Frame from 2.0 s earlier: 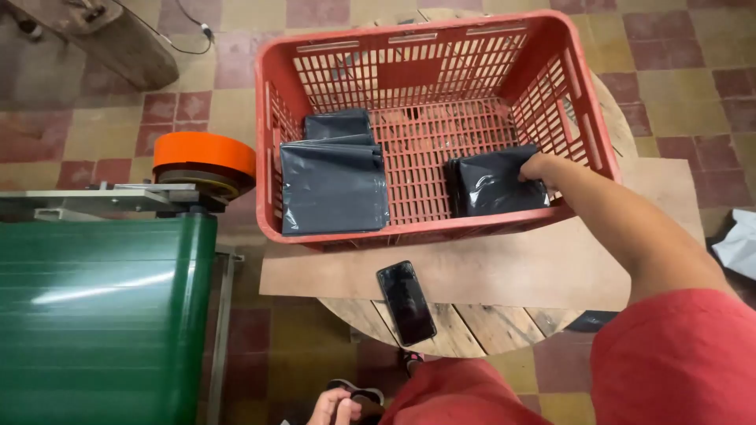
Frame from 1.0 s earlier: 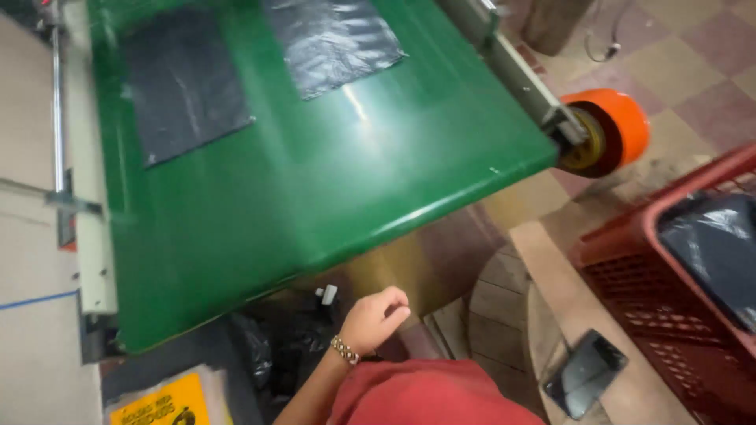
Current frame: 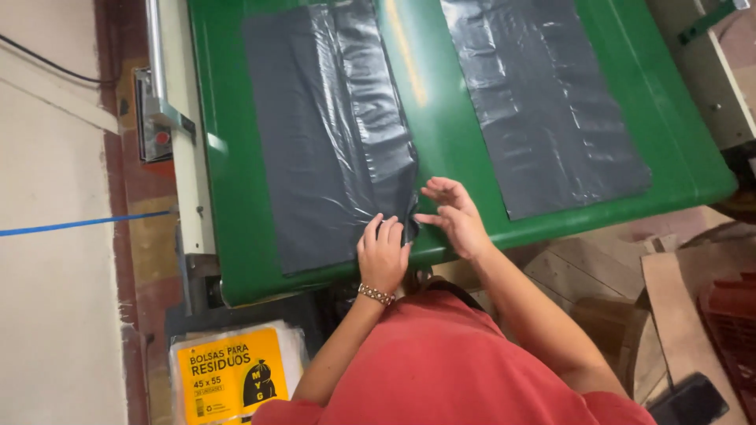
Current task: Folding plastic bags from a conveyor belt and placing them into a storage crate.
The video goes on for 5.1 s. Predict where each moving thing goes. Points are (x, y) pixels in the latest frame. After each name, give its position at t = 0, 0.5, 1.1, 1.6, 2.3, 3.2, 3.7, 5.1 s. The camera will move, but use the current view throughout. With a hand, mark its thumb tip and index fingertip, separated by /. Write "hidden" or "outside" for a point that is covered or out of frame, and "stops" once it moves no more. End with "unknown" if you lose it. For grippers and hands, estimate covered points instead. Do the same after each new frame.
black plastic bag: (333, 139) (339, 117) (344, 98) (342, 102) (343, 90) (356, 132) (357, 150) (354, 173)
black plastic bag: (546, 104) (546, 104) (546, 104) (546, 104) (546, 104) (546, 104) (546, 104) (530, 90)
left hand: (411, 241)/(400, 224) (326, 244)/(328, 232) (291, 218)/(291, 210) (276, 78)/(269, 75) (273, 88)/(313, 100) (356, 153)/(328, 123) (323, 208)/(317, 210) (568, 229)/(564, 183)
right hand: (440, 213)/(434, 180) (407, 196)/(407, 204) (433, 200)/(435, 196) (392, 69)/(397, 67) (379, 67)/(378, 49) (351, 160)/(358, 117) (352, 214)/(331, 186) (602, 171)/(624, 173)

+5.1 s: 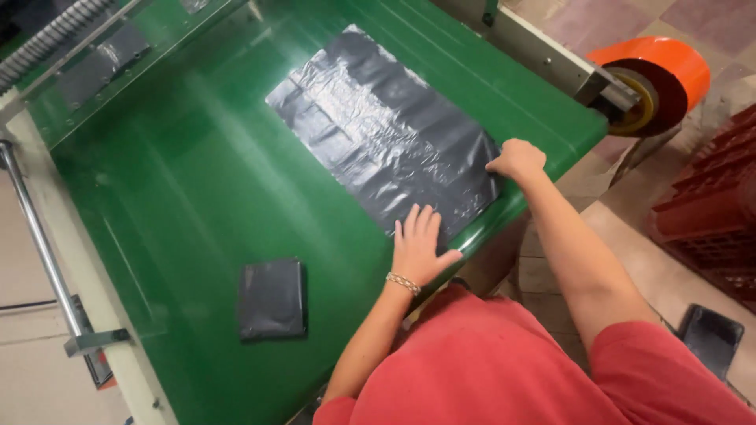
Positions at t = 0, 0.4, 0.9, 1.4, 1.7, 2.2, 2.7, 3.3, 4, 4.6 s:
black plastic bag: (272, 300) (272, 300) (272, 300) (272, 300) (272, 300) (272, 300) (272, 300) (272, 300) (272, 300) (292, 301)
black plastic bag: (384, 139) (386, 133) (379, 158) (377, 161) (371, 162) (370, 171) (378, 169) (402, 181) (424, 163) (289, 268)
left hand: (462, 256)/(437, 216) (414, 241)/(411, 229) (328, 173)/(320, 172) (300, 138)/(295, 142) (325, 130)/(316, 129) (280, 177)/(313, 166) (364, 212)/(348, 197) (376, 149)/(398, 174) (389, 154)/(377, 153) (238, 294)/(228, 303)
right hand: (483, 170)/(506, 159) (490, 139)/(480, 136) (425, 119)/(435, 109) (372, 92)/(370, 64) (369, 101)/(370, 84) (415, 125)/(407, 121) (437, 142)/(424, 138) (422, 208)/(401, 203) (437, 163)/(441, 166) (300, 283)/(299, 264)

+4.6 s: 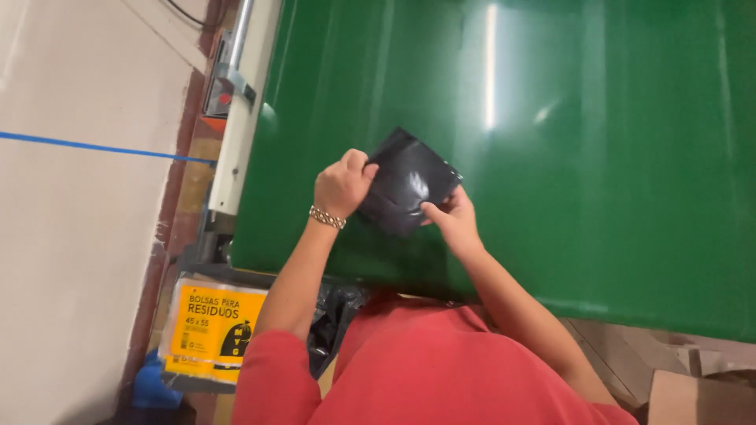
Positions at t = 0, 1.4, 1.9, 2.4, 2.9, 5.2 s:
black plastic bag: (396, 210) (546, 373) outside outside hidden hidden
black plastic bag: (410, 181) (574, 388) outside outside outside hidden
left hand: (379, 168)/(362, 165) (561, 351)/(589, 292) outside outside outside (358, 323)/(343, 324)
right hand: (421, 206)/(435, 190) outside/(617, 417) outside outside outside (423, 293)/(428, 276)

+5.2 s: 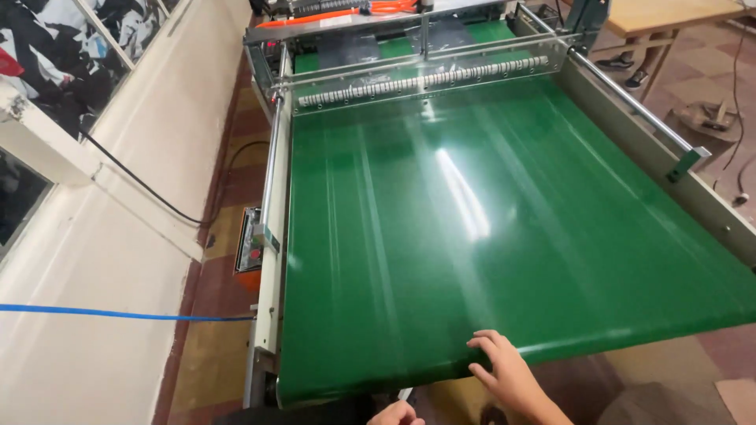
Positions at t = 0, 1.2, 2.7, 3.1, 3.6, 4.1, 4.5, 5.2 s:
black plastic bag: (446, 35) (446, 35) (591, 202) (549, 221) (535, 222) (536, 217) (540, 233) (552, 233)
left hand: (422, 418)/outside (500, 333)/(495, 333) (539, 323)/(537, 314) (489, 221)/(480, 217) (474, 200)/(466, 200) (488, 207)/(497, 213) (450, 241)/(459, 242) (547, 257)/(531, 231)
right hand: (472, 366)/(470, 348) (590, 276)/(600, 261) (656, 279)/(638, 269) (600, 239)/(592, 232) (555, 189)/(564, 179) (541, 195)/(541, 186) (589, 250)/(587, 246) (527, 244)/(528, 220)

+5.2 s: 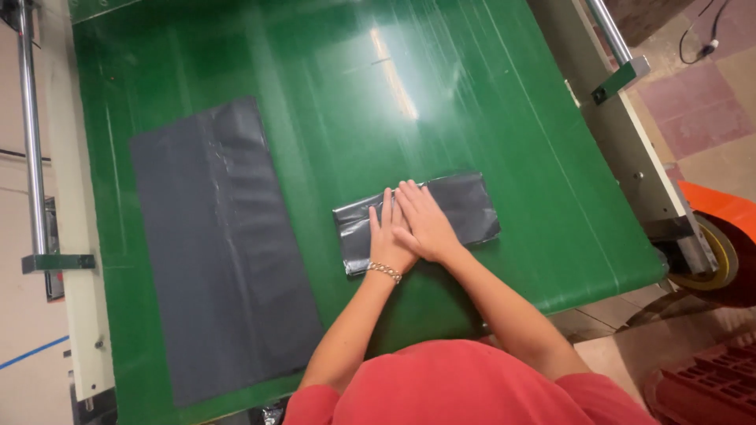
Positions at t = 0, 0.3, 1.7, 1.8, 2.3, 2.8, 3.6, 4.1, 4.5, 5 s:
black plastic bag: (222, 250) (222, 250) (229, 236) (231, 234) (239, 233) (241, 232) (269, 204) (273, 209) (265, 233) (259, 232)
left hand: (422, 234)/(407, 199) (387, 269)/(369, 228) (335, 340)/(299, 307) (320, 370)/(280, 329) (288, 341)/(284, 328) (180, 395)/(181, 384) (148, 179)/(142, 177) (185, 188)/(175, 183) (113, 217)/(170, 211) (186, 286)/(165, 269)
right hand: (392, 229)/(398, 191) (448, 207)/(465, 170) (352, 314)/(352, 312) (327, 321)/(326, 319) (310, 327)/(272, 311) (261, 349)/(259, 348) (258, 158)/(266, 155) (259, 151)/(269, 133) (254, 207)/(240, 200) (269, 246)/(265, 250)

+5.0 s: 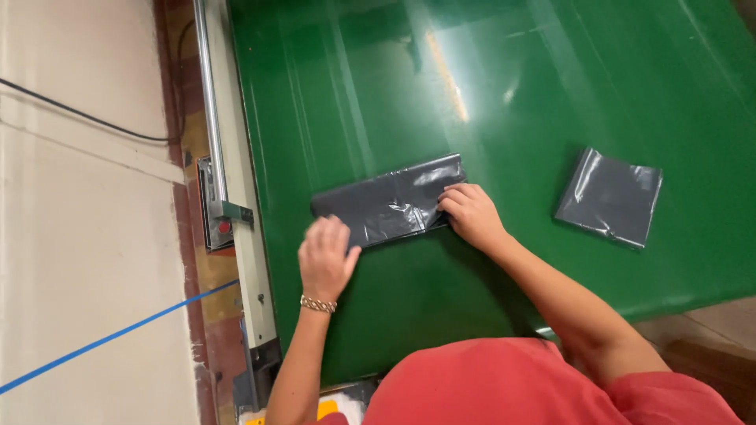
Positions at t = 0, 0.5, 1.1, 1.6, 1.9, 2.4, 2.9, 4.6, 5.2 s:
black plastic bag: (610, 197) (610, 197) (610, 197) (610, 197) (608, 188) (588, 199) (643, 271) outside outside
black plastic bag: (390, 203) (415, 240) (425, 211) (555, 195) (606, 187) (591, 198) (649, 272) outside outside
left hand: (355, 245)/(340, 225) (419, 262)/(415, 263) (403, 203)/(387, 207) (548, 197)/(531, 190) (584, 173)/(566, 172) (583, 186)/(559, 172) (653, 266)/(666, 265) outside outside
right hand: (446, 207)/(443, 210) (421, 285)/(407, 276) (444, 224)/(440, 223) (580, 208)/(598, 186) (645, 201)/(689, 169) (627, 208)/(670, 172) (683, 284)/(672, 245) outside outside

